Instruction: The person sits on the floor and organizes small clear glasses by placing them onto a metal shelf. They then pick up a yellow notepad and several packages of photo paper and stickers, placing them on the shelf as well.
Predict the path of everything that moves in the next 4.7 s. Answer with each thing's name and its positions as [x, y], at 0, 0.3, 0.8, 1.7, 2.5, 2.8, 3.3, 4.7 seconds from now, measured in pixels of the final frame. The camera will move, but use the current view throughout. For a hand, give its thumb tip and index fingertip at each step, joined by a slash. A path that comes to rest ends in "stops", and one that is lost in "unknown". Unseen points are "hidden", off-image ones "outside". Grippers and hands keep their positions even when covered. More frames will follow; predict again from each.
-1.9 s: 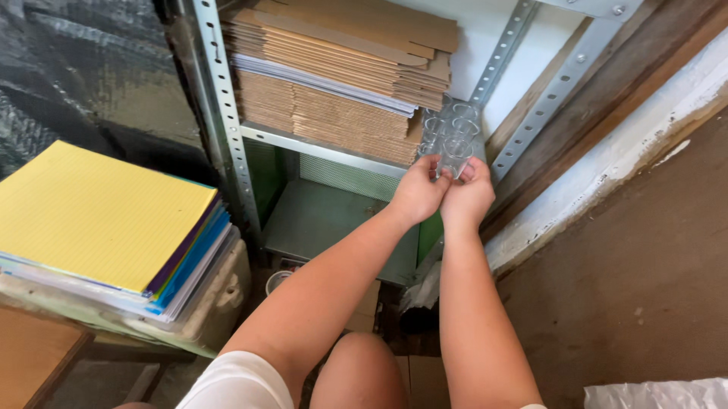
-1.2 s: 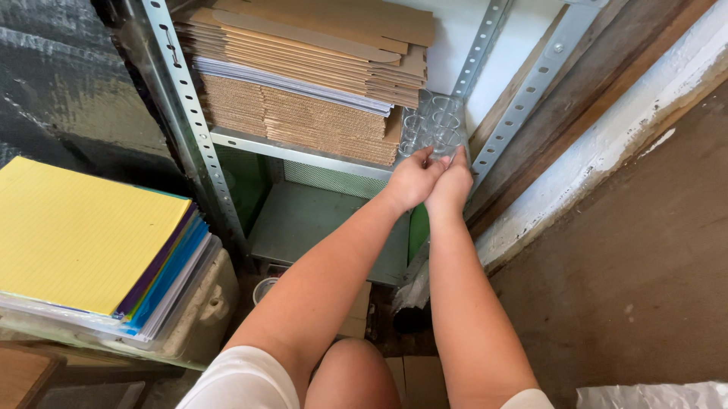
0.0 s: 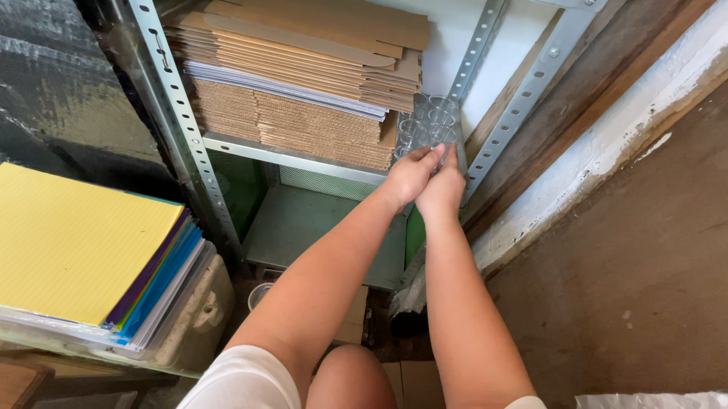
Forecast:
small clear glass: hidden hidden hidden outside outside outside outside [402, 157]
left hand: [442, 146]/[431, 150] [448, 148]/[440, 154] [350, 232]/[340, 222] outside outside outside outside [405, 168]/[394, 154]
right hand: [430, 159]/[452, 144] [429, 161]/[451, 145] [324, 235]/[333, 208] outside outside outside outside [407, 171]/[425, 159]

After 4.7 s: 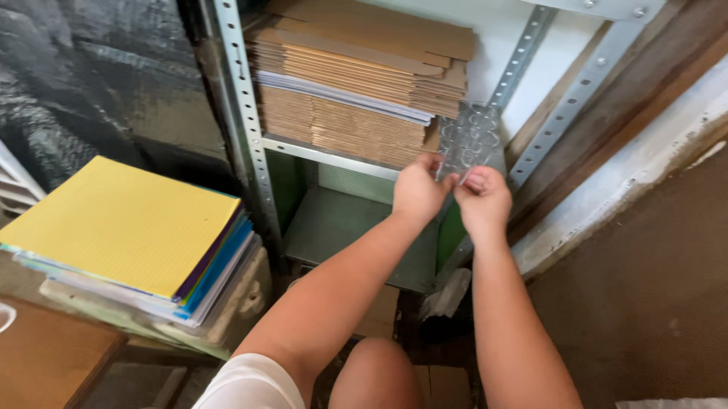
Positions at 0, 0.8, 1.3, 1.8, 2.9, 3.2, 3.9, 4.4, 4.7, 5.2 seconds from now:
small clear glass: [452, 166] [453, 155] [454, 153] [454, 150] [440, 158] stops
left hand: [453, 177]/[442, 162] [453, 166]/[441, 155] [451, 160]/[440, 152] [449, 159]/[442, 150] [251, 321]/[254, 302] outside/[28, 396] outside outside outside outside
right hand: [453, 180]/[471, 169] [452, 169]/[468, 161] [449, 167]/[466, 158] [448, 167]/[466, 157] [286, 285]/[289, 274] [147, 365]/[145, 354] outside outside outside [8, 345]/[31, 296]

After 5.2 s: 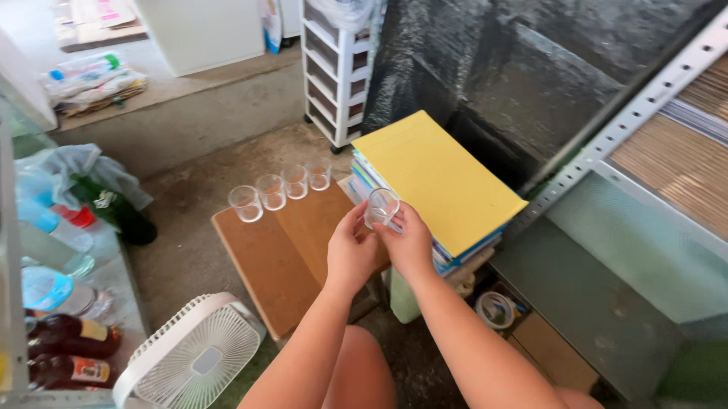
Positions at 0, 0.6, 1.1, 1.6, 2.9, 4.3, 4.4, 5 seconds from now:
small clear glass: [381, 209] [638, 269] outside outside outside stops
left hand: [372, 237]/[365, 203] [635, 288]/[636, 259] outside outside outside [446, 318]/[445, 294] [446, 313]/[445, 291] [443, 275]/[431, 249]
right hand: [372, 225]/[392, 200] [611, 279]/[648, 269] outside outside outside [448, 313]/[443, 294] [445, 306]/[443, 292] [483, 236]/[488, 239]

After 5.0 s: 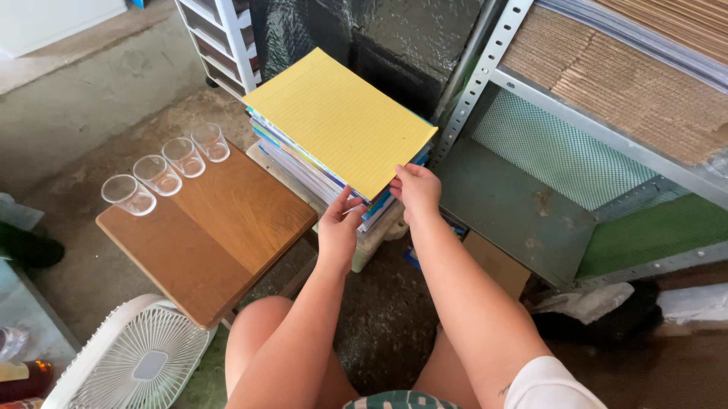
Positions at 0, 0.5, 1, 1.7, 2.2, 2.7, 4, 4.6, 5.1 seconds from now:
yellow notepad: [339, 120] [347, 143] [357, 173] [372, 190] [393, 241] [477, 288] [503, 206] [479, 181] [473, 179]
left hand: [362, 212]/[348, 189] [340, 200]/[335, 193] [352, 234]/[335, 197] [349, 243]/[344, 231] [372, 243]/[367, 242] [436, 294]/[434, 279] [447, 214]/[444, 209] [432, 202]/[432, 196] [425, 198]/[423, 196]
right hand: [398, 165]/[406, 167] [388, 202]/[395, 200] [423, 214]/[423, 205] [447, 219]/[447, 211] [489, 228]/[489, 214] [547, 288]/[541, 268] [529, 240]/[534, 229] [502, 214]/[512, 209] [494, 213]/[501, 213]

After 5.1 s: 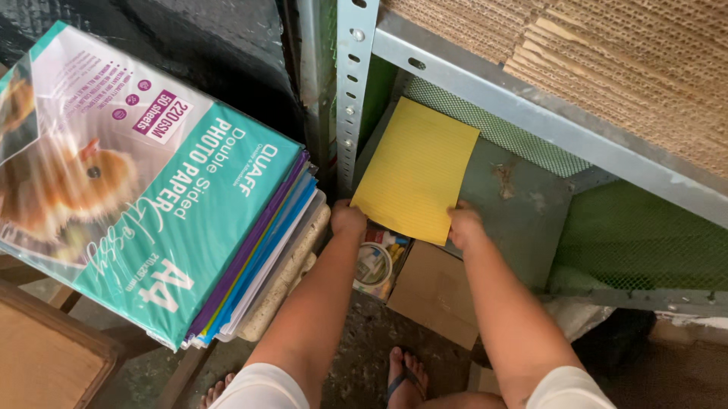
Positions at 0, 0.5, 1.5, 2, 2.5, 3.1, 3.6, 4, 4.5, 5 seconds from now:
yellow notepad: [416, 170] [420, 173] [417, 215] stops
teal photo paper pack: [127, 176] [127, 176] [127, 176] [127, 176] [73, 189] [97, 253] [155, 327] [174, 392] outside [461, 285]
left hand: [355, 207]/[354, 203] [362, 209]/[355, 210] [378, 233]/[367, 219] [140, 315]/[137, 298] [85, 357]/[44, 323] outside/[12, 394] outside outside outside [379, 339]/[363, 298]
right hand: [448, 205]/[457, 201] [439, 242]/[447, 231] [422, 216]/[425, 207] [272, 178]/[296, 146] [254, 167]/[276, 151] [270, 276]/[295, 233] [317, 346]/[323, 307] outside/[320, 382] outside [531, 368]/[525, 323]

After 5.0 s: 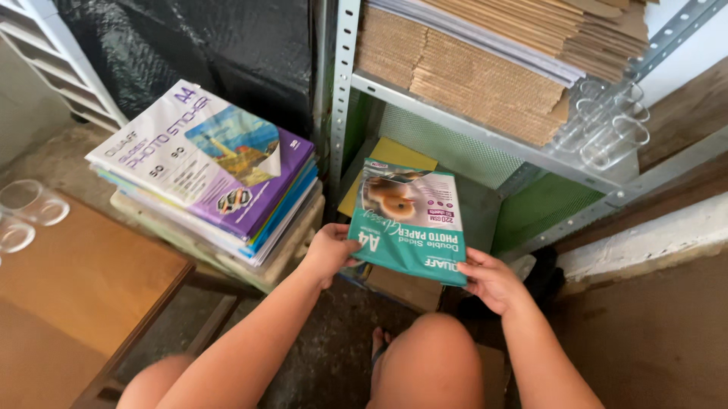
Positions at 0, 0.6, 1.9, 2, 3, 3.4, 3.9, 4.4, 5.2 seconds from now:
teal photo paper pack: [409, 219] [400, 176] [395, 186] [394, 186] [392, 179] [391, 172] stops
purple photo sticker pack: [202, 156] [202, 156] [202, 156] [202, 156] [202, 156] [202, 156] [202, 156] [220, 150] [221, 153]
left hand: [362, 244]/[352, 232] [362, 193]/[354, 192] [360, 201]/[350, 204] [364, 201]/[351, 202] [376, 217]/[366, 208] [360, 205]/[358, 198] [231, 205]/[190, 200] [236, 215]/[216, 209] [214, 218]/[191, 214]
right hand: [454, 266]/[453, 248] [422, 211]/[432, 203] [410, 231]/[421, 223] [408, 233]/[418, 224] [410, 235]/[406, 228] [354, 194]/[351, 186] [299, 150]/[314, 130] [299, 150]/[306, 140] [295, 167]/[303, 154]

